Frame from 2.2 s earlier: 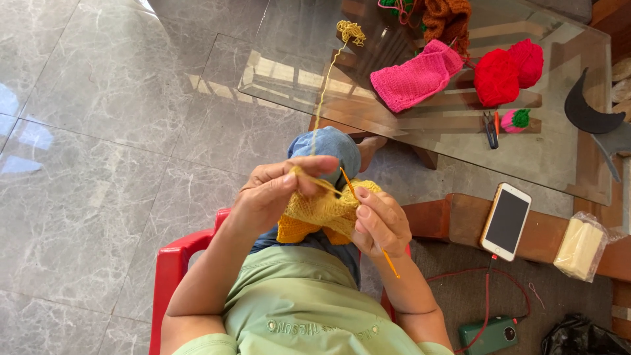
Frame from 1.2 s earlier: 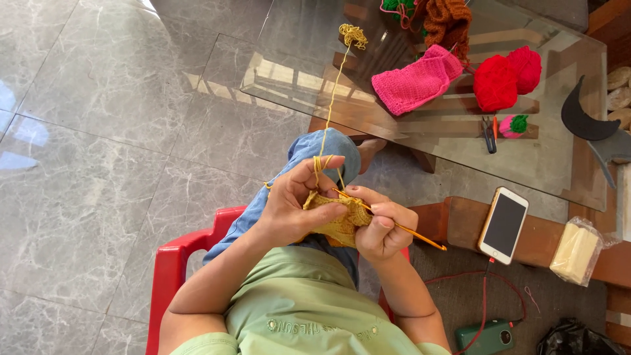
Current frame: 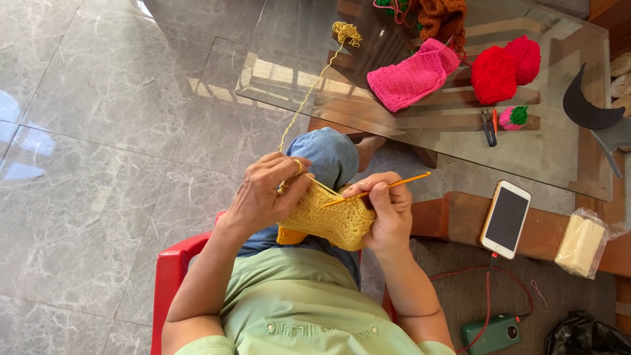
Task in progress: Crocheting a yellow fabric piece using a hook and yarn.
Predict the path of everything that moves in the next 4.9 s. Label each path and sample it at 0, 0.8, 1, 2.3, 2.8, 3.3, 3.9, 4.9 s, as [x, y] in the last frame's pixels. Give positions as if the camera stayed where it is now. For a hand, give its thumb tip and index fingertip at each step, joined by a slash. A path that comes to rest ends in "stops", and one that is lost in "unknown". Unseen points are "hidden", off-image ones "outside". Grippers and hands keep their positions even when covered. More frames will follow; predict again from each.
orange crochet hook: [377, 190] [374, 200] [387, 204] [390, 200] [359, 198] [384, 214] [384, 222] [397, 182]
yellow crocheted fabric piece: [327, 216] [340, 227] [337, 217] [328, 221] [328, 218] [325, 215] [331, 219] [334, 212]
tangled clump of yellow yarn: [346, 34] [346, 34] [346, 34] [346, 34] [346, 34] [346, 34] [346, 34] [340, 46]
left hand: [309, 177]/[305, 180] [324, 243]/[315, 135] [349, 203]/[303, 127] [332, 201]/[324, 147] [336, 192]/[322, 143] [327, 198]/[323, 150] [307, 215]/[335, 190] [285, 186]/[285, 215]
right hand: [380, 183]/[365, 190] [387, 194]/[370, 197] [381, 199]/[370, 194] [394, 201]/[380, 199] [345, 201]/[343, 187] [381, 215]/[370, 204] [390, 230]/[368, 221] [407, 176]/[391, 184]

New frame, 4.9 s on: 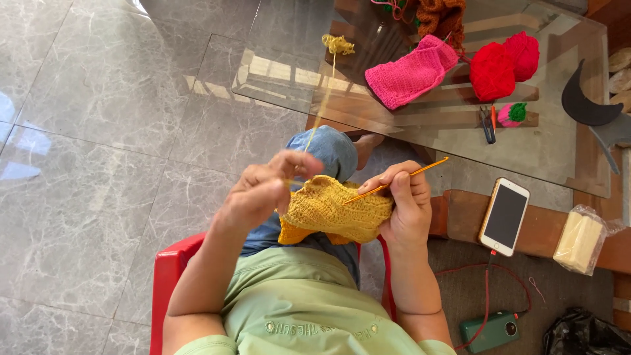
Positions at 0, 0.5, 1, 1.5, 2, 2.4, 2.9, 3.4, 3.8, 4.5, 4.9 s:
orange crochet hook: [396, 180] [394, 192] [386, 219] [395, 190] [350, 216] [386, 227] [364, 201] [376, 195] [395, 212] [362, 211] [392, 211]
tangled clump of yellow yarn: [338, 44] [336, 53] [328, 66] [328, 66] [328, 66] [328, 66] [328, 66] [329, 69] [327, 72] [320, 92] [320, 92]
left hand: [283, 186]/[284, 215] [316, 182]/[302, 195] [347, 214]/[345, 157] [337, 208]/[338, 177] [332, 189]/[325, 150] [327, 196]/[321, 169] [338, 207]/[313, 191] [308, 171]/[310, 139] [300, 168]/[309, 170] [336, 198]/[298, 120] [333, 208]/[300, 124]
right hand: [406, 175]/[390, 183] [400, 187]/[383, 193] [380, 226]/[372, 208] [412, 190]/[392, 190] [334, 213]/[340, 205] [377, 231]/[367, 212] [373, 199]/[358, 199] [383, 192]/[366, 195] [408, 210]/[386, 211] [343, 214]/[344, 202] [391, 214]/[375, 204]

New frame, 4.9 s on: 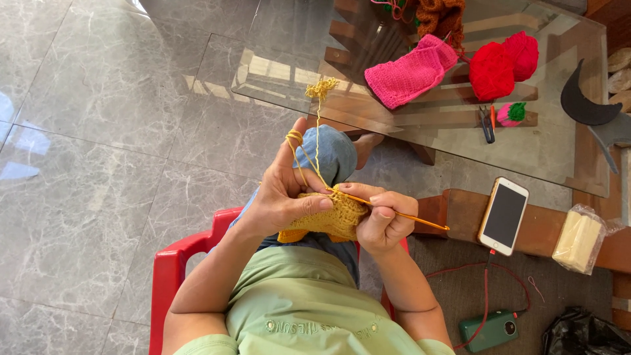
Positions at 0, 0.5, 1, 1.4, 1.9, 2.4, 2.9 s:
orange crochet hook: [391, 210] [389, 201] [391, 193] [349, 202] [377, 203] [383, 219] [382, 226]
left hand: [332, 207]/[300, 123] [329, 217]/[325, 136] [334, 209]/[324, 136] [337, 195]/[301, 133] [328, 190]/[289, 125] [323, 198]/[302, 126] [310, 218]/[329, 155]
right hand: [390, 213]/[374, 203] [403, 200]/[386, 199] [405, 192]/[387, 191] [331, 194]/[334, 190] [369, 203]/[356, 190] [375, 220]/[366, 206] [387, 235]/[368, 221]

